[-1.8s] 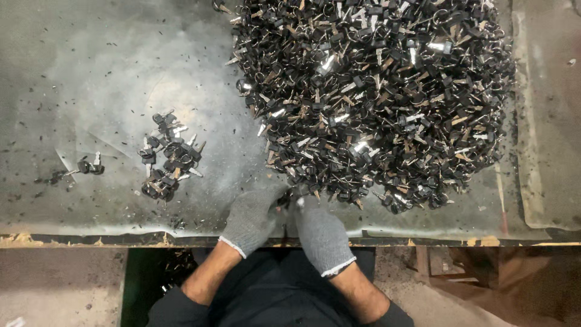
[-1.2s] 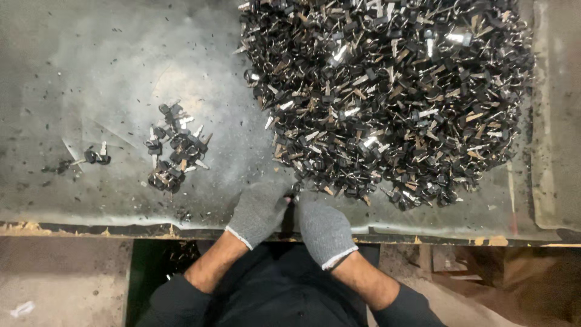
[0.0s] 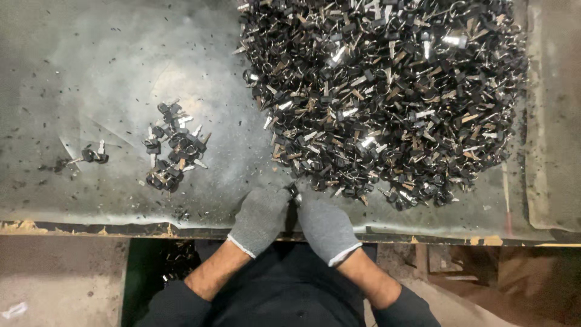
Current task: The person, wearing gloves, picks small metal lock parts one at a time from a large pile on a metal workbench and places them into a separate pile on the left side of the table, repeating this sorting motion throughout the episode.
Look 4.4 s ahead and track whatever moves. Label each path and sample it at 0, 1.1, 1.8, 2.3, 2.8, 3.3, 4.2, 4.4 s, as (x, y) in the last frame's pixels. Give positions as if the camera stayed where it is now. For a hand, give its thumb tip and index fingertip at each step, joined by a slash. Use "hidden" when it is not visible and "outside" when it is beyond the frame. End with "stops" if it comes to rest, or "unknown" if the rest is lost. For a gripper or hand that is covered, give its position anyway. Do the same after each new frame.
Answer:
small metal trimming blade: hidden hidden (304, 205) (292, 217) (298, 206) (302, 202) (299, 207) hidden
left hand: (284, 206)/(287, 197) (282, 209)/(278, 192) (284, 211)/(283, 210) (289, 204)/(297, 185) (282, 205)/(287, 183) (284, 203)/(286, 190) (283, 209)/(284, 193) (281, 206)/(277, 204)
right hand: (306, 209)/(310, 199) (307, 215)/(311, 208) (300, 212)/(309, 206) (299, 232)/(307, 222) (301, 216)/(308, 214) (302, 209)/(308, 206) (303, 217)/(309, 207) (306, 219)/(310, 204)

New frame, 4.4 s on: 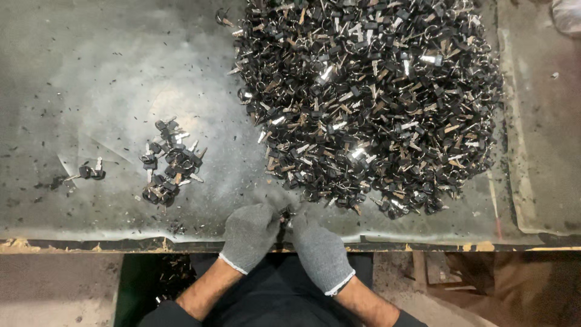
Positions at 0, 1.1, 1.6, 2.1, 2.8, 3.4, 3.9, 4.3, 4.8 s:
black-headed keys on a ring: (285, 215) (289, 220) (289, 211) (194, 190) stops
black-headed keys on a ring: hidden hidden hidden (300, 197) (292, 206) (287, 199) (284, 204) (284, 203) (287, 210)
left hand: (277, 220)/(272, 218) (280, 221)/(277, 221) (277, 223)/(273, 222) (309, 204)/(298, 193) (279, 219)/(286, 201) (281, 213)/(283, 197) (277, 217)/(278, 199) (273, 218)/(276, 203) (277, 224)/(275, 224)
right hand: (302, 233)/(306, 217) (304, 236)/(305, 223) (300, 227)/(306, 223) (297, 242)/(303, 237) (300, 225)/(303, 219) (307, 219)/(307, 196) (300, 223)/(303, 214) (288, 222)/(295, 213) (293, 227)/(300, 222)

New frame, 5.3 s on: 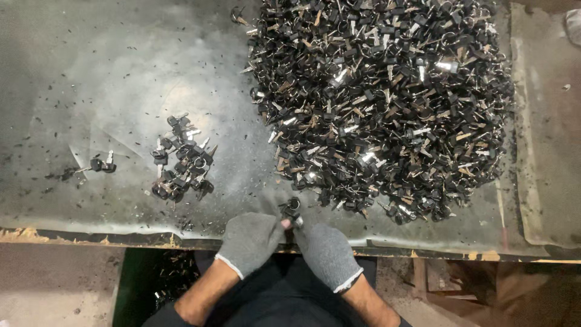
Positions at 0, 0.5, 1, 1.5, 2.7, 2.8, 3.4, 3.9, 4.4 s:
black-headed keys on a ring: (291, 208) (288, 200) (290, 201) (289, 209) (295, 213) (294, 212) (198, 183) stops
black-headed keys on a ring: hidden hidden hidden hidden hidden hidden hidden (305, 207) (317, 212)
small metal trimming blade: (298, 222) (310, 217) (296, 216) hidden hidden hidden (301, 228) (314, 218) hidden
left hand: (283, 223)/(272, 226) (283, 213)/(285, 196) (281, 217)/(279, 211) (282, 215)/(283, 203) (283, 224)/(280, 222) (282, 225)/(281, 223) (273, 206)/(269, 206) (291, 211)/(298, 197) (312, 216)/(315, 207)
right hand: (297, 233)/(301, 223) (307, 225)/(315, 219) (298, 224)/(304, 213) (295, 223)/(303, 212) (303, 230)/(309, 226) (297, 232)/(305, 227) (308, 238)/(315, 233) (313, 228)/(324, 218) (304, 258)/(310, 249)

